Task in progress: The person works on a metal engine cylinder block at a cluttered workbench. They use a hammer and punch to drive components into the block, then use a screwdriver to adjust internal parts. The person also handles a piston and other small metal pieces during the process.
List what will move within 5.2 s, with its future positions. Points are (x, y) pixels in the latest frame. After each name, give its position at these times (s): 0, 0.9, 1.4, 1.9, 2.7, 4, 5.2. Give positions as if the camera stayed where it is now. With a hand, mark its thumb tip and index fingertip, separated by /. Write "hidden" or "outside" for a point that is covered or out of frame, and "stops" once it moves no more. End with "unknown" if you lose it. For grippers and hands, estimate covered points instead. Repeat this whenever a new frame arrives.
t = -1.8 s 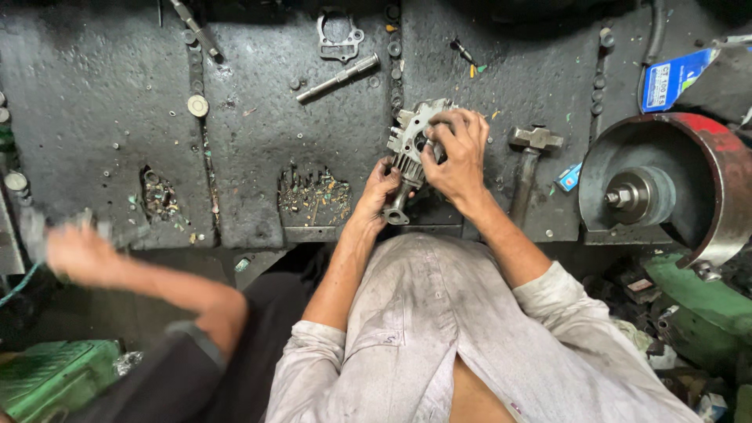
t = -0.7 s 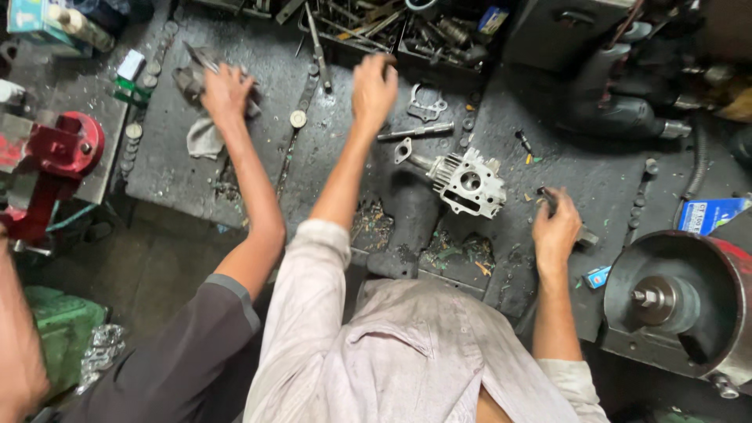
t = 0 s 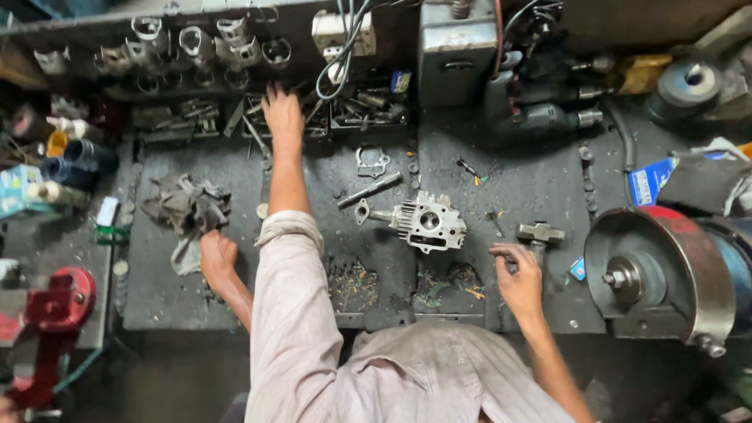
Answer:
finned aluminium cylinder head: (428, 223) (428, 223) (428, 223) (428, 223) (447, 230) (454, 236) (456, 240)
wooden-handled scraper blade: (301, 117) (301, 117) (297, 126) (484, 258) (490, 256) (465, 243) (466, 242)
left hand: (295, 106)/(293, 91) (292, 128)/(281, 110) (284, 123)/(286, 112) (402, 226)/(388, 205) (428, 183)/(425, 178) (412, 198)/(415, 198) (413, 200)/(415, 198)
right hand: (498, 256)/(493, 250) (463, 257)/(454, 251) (469, 262)/(461, 257) (487, 251)/(475, 243) (484, 263)/(486, 241) (478, 261)/(466, 236) (462, 247)/(473, 255)

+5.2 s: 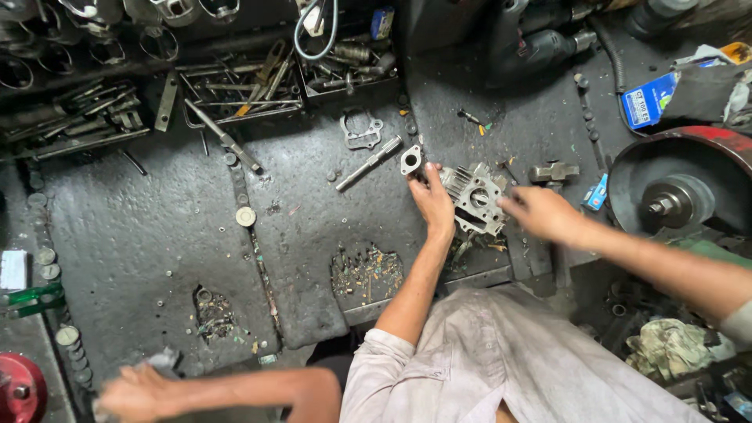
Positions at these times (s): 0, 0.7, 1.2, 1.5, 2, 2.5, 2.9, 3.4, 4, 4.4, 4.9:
wooden-handled scraper blade: (496, 201) (502, 202) (505, 204) (499, 206) (501, 205) (502, 207) (504, 206) (502, 207) (502, 202) (509, 209) (518, 220)
right hand: (499, 208)/(511, 214) (501, 210)/(518, 204) (506, 210)/(518, 208) (498, 206)/(516, 210) (497, 206)/(516, 219) (496, 207)/(499, 220) (522, 216)/(517, 199) (502, 215)/(520, 204) (503, 217)/(512, 197) (501, 215)/(512, 204) (518, 206)/(517, 221)

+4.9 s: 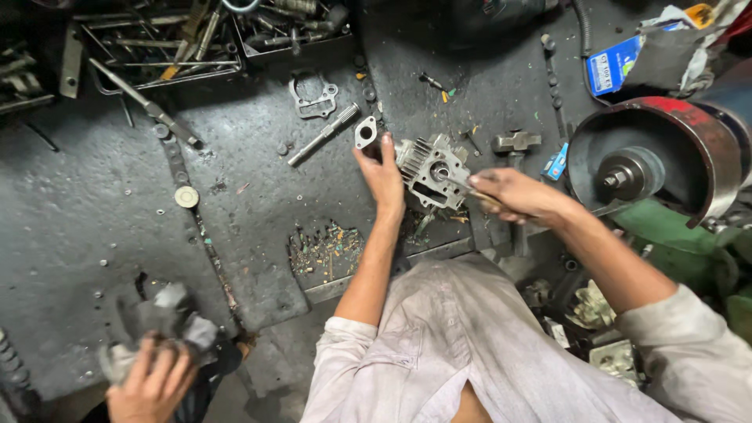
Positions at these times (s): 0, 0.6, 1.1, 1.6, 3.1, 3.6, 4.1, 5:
finned aluminium cylinder head: (434, 173) (406, 176) (408, 180) (408, 181) (420, 160) (417, 153) (418, 153) (425, 152)
wooden-handled scraper blade: (475, 193) (501, 130) (499, 138) stops
small dark engine valve: (471, 141) (466, 146) (460, 151) (431, 184) hidden hidden hidden hidden
left hand: (383, 139)/(371, 134) (372, 226)/(358, 218) (404, 209)/(387, 196) (409, 214)/(394, 211) (413, 184)/(403, 188) (413, 182)/(402, 185) (411, 186)/(402, 183) (411, 186)/(402, 190)
right hand: (474, 179)/(473, 194) (474, 148)/(475, 125) (461, 149)/(475, 149) (429, 182)/(438, 176) (436, 172)/(435, 155) (435, 166)/(438, 158) (436, 177)/(433, 163) (439, 178)/(434, 158)

